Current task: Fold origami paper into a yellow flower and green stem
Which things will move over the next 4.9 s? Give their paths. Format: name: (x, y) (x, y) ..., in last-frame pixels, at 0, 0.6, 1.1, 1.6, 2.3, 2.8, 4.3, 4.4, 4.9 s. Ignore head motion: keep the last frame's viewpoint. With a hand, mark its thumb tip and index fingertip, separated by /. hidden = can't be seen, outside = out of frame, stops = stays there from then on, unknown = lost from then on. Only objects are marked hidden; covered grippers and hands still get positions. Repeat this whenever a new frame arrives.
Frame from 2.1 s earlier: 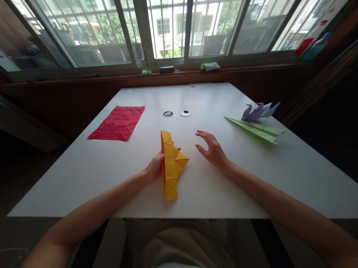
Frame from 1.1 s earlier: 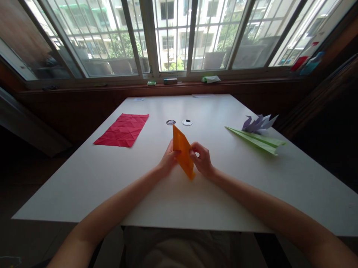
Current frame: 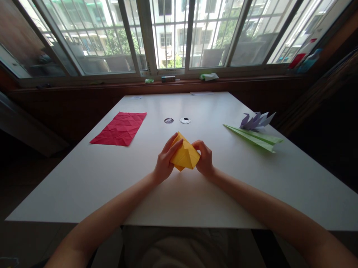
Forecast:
yellow folded origami paper: (185, 153) (180, 149) (185, 152) (181, 157) (185, 148) (181, 143) (178, 138) stops
left hand: (179, 154)/(183, 141) (173, 150)/(173, 136) (177, 149)/(183, 139) (173, 144)/(173, 143) (178, 149)/(180, 147) (173, 144)/(175, 143) (177, 148)/(178, 146) stops
right hand: (190, 151)/(193, 151) (192, 146)/(186, 140) (192, 145)/(188, 142) (188, 150)/(182, 149) (197, 142)/(193, 136) (191, 142)/(188, 140) (187, 146)/(186, 143) (186, 146)/(186, 143) (187, 149)/(182, 143)

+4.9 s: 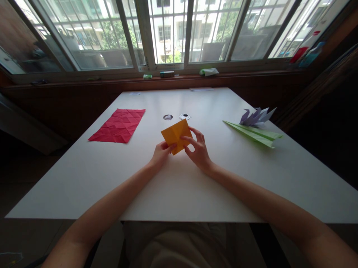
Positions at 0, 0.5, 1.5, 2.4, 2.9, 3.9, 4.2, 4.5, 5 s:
yellow folded origami paper: (177, 136) (179, 138) (178, 140) (172, 138) (168, 134) (178, 136) (176, 133) (183, 136) (183, 137)
right hand: (186, 145)/(181, 139) (184, 147)/(181, 145) (184, 149)/(181, 150) (184, 149)/(180, 150) (184, 147)/(186, 134) (183, 146)/(181, 142) (183, 149)/(181, 142) (183, 147)/(182, 140) (185, 147)/(183, 143)

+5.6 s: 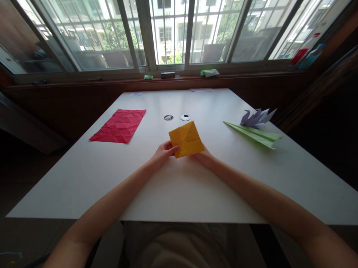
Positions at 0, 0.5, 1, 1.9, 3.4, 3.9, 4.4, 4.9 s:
yellow folded origami paper: (186, 140) (187, 140) (187, 141) (183, 136) (181, 134) (183, 131) (184, 130) (180, 135)
left hand: (180, 147)/(181, 142) (178, 145)/(181, 143) (175, 141)/(180, 143) (180, 148)/(180, 145) (180, 148)/(181, 144) (177, 144)/(179, 144) (179, 146)/(176, 141) (181, 149)/(182, 146)
right hand: (187, 147)/(184, 146) (187, 148)/(185, 147) (187, 148)/(184, 145) (184, 147)/(182, 142) (186, 148)/(182, 144) (188, 144)/(184, 140) (190, 142)/(185, 137) (185, 147)/(181, 142)

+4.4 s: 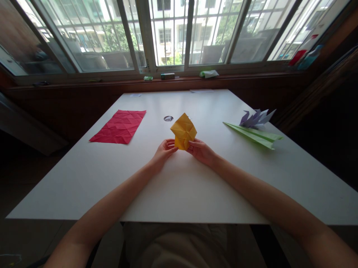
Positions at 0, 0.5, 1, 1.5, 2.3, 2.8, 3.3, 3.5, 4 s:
yellow folded origami paper: (183, 131) (179, 136) (179, 138) (180, 139) (179, 141) stops
left hand: (178, 147)/(176, 142) (181, 150)/(181, 146) (179, 147)/(180, 143) (179, 146)/(179, 144) (171, 142)/(169, 134) (171, 146)/(173, 138) (168, 139)/(171, 139) (167, 139)/(169, 138) (169, 141)/(169, 135)
right hand: (190, 143)/(184, 138) (185, 148)/(181, 143) (184, 147)/(181, 144) (186, 143)/(183, 139) (191, 139)/(192, 134) (191, 139)/(188, 137) stops

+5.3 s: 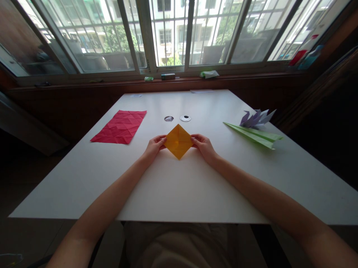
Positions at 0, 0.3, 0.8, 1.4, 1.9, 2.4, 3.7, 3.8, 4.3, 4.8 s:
left hand: (167, 138)/(168, 136) (171, 143)/(172, 140) (168, 138)/(171, 138) (168, 140)/(168, 131) (171, 143)/(170, 134) (169, 140)/(169, 137) (165, 136)/(167, 140) (165, 135)/(166, 140) (172, 141)/(176, 140) (176, 146)/(177, 141)
right hand: (191, 137)/(190, 137) (188, 141)/(188, 141) (189, 140)/(187, 139) (192, 139)/(189, 138) (188, 144)/(188, 134) (188, 142)/(188, 137) (193, 136)/(191, 140) (194, 136)/(192, 142) (192, 137)/(189, 143) (190, 140)/(186, 143)

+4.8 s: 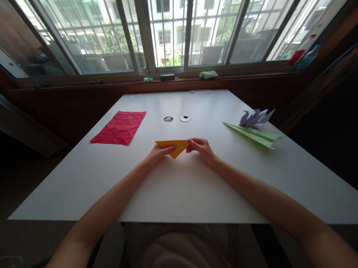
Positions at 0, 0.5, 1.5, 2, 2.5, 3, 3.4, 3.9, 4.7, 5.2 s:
yellow folded origami paper: (173, 147) (174, 144) (178, 141) (184, 154) (185, 161) (185, 163) (185, 162) (184, 149) (171, 137) (180, 142)
left hand: (175, 147)/(176, 142) (178, 149)/(179, 146) (173, 141)/(172, 145) (180, 152)/(177, 155) (181, 157)/(177, 161) (181, 159)/(176, 162) (180, 158)/(176, 162) (179, 148)/(176, 153) (166, 138)/(166, 140) (173, 141)/(174, 144)
right hand: (190, 140)/(185, 144) (191, 138)/(187, 141) (188, 143)/(190, 151) (185, 148)/(183, 152) (188, 141)/(191, 149) (190, 139)/(187, 145) (190, 138)/(193, 147) (186, 143)/(186, 148) (186, 144)/(188, 152) (188, 141)/(186, 149)

